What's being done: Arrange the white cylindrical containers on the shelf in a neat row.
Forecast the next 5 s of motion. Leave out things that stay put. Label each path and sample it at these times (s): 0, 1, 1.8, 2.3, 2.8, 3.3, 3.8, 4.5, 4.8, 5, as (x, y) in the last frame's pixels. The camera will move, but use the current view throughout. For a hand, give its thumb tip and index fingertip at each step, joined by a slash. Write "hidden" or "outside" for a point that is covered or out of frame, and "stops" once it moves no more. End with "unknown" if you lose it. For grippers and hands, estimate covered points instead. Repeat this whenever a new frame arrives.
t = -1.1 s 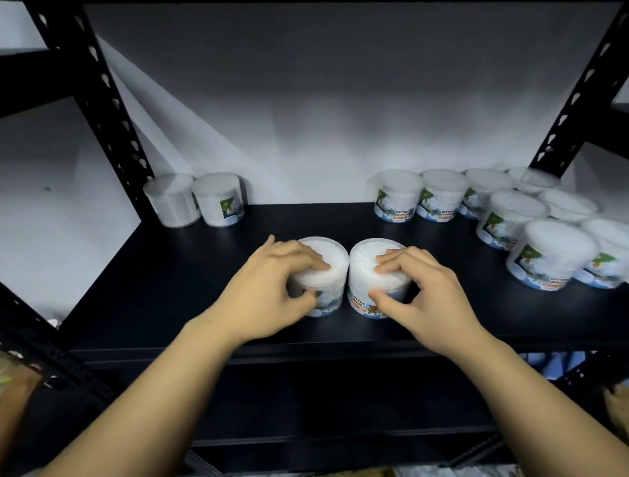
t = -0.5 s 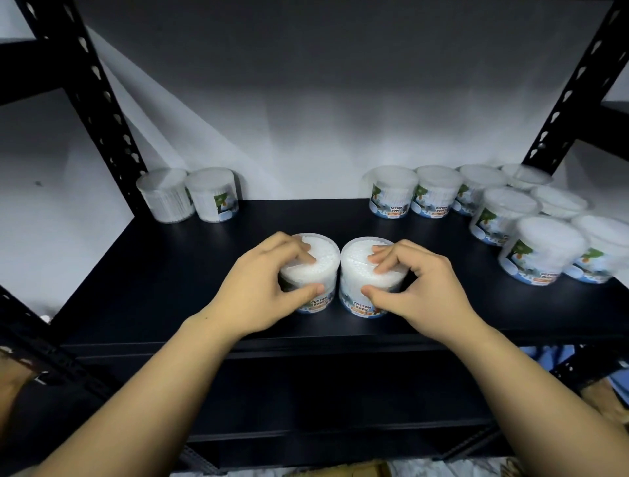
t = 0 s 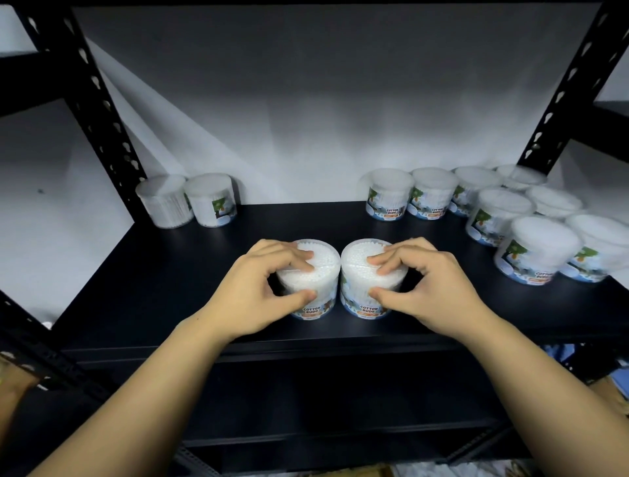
white cylindrical cotton bud container: (312, 278) (399, 227) (403, 222) (405, 221) (406, 220) (404, 214) stops
white cylindrical cotton bud container: (369, 278) (442, 227) (445, 221) (447, 221) (450, 219) stops
white cylindrical cotton bud container: (165, 201) (165, 201) (165, 201) (165, 201) (165, 201) (165, 201) (168, 199) (217, 244) (249, 263) (258, 267)
white cylindrical cotton bud container: (211, 200) (211, 200) (211, 200) (211, 200) (211, 200) (211, 200) (210, 198) (274, 245) (304, 259) (317, 263)
left hand: (312, 296)/(311, 272) (404, 233)/(407, 213) (406, 228)/(410, 208) (408, 227)/(412, 206) (407, 225)/(406, 195) (247, 215)/(237, 194) (186, 224)/(162, 186) (222, 278)/(214, 243) (235, 271)/(225, 261) (259, 267)/(256, 248)
right hand: (375, 296)/(383, 279) (461, 230)/(457, 216) (466, 223)/(461, 210) (470, 222)/(463, 207) (461, 217)/(457, 197) (309, 221)/(300, 203) (203, 223)/(203, 183) (277, 269)/(269, 240) (306, 272)/(292, 252) (322, 253)/(306, 244)

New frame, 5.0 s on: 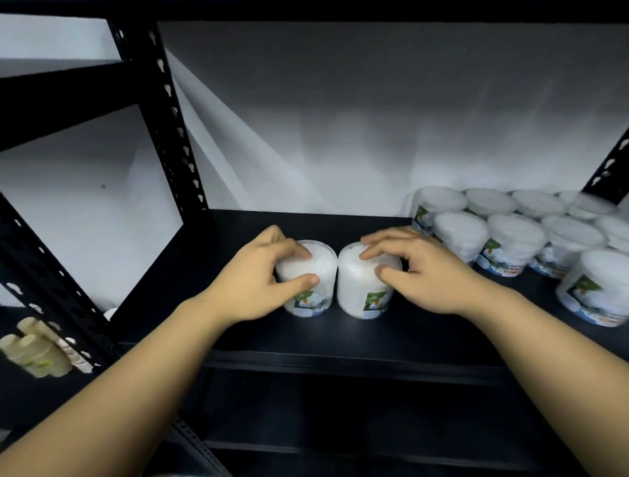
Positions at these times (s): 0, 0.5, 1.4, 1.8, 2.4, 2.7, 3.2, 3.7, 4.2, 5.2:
white cylindrical cotton bud container: (308, 278) (319, 284) (342, 301) (356, 304) (464, 297) (489, 288) (496, 281) (502, 280) (506, 281) (503, 289)
white cylindrical cotton bud container: (367, 280) (379, 288) (403, 303) (419, 308) (519, 302) (542, 293) (544, 286) stops
left hand: (314, 281)/(309, 260) (329, 286)/(315, 272) (352, 313)/(354, 287) (351, 317)/(368, 290) (464, 307)/(472, 284) (490, 297)/(497, 275) (492, 289)/(501, 269) (496, 290)/(505, 265) (502, 295)/(501, 271) (471, 306)/(460, 254)
right hand: (379, 272)/(360, 260) (391, 286)/(378, 266) (412, 318)/(406, 287) (433, 326)/(422, 293) (546, 318)/(540, 291) (572, 308)/(563, 284) (588, 295)/(561, 273) (592, 296)/(568, 255) (627, 292)/(617, 269) (622, 328)/(618, 287)

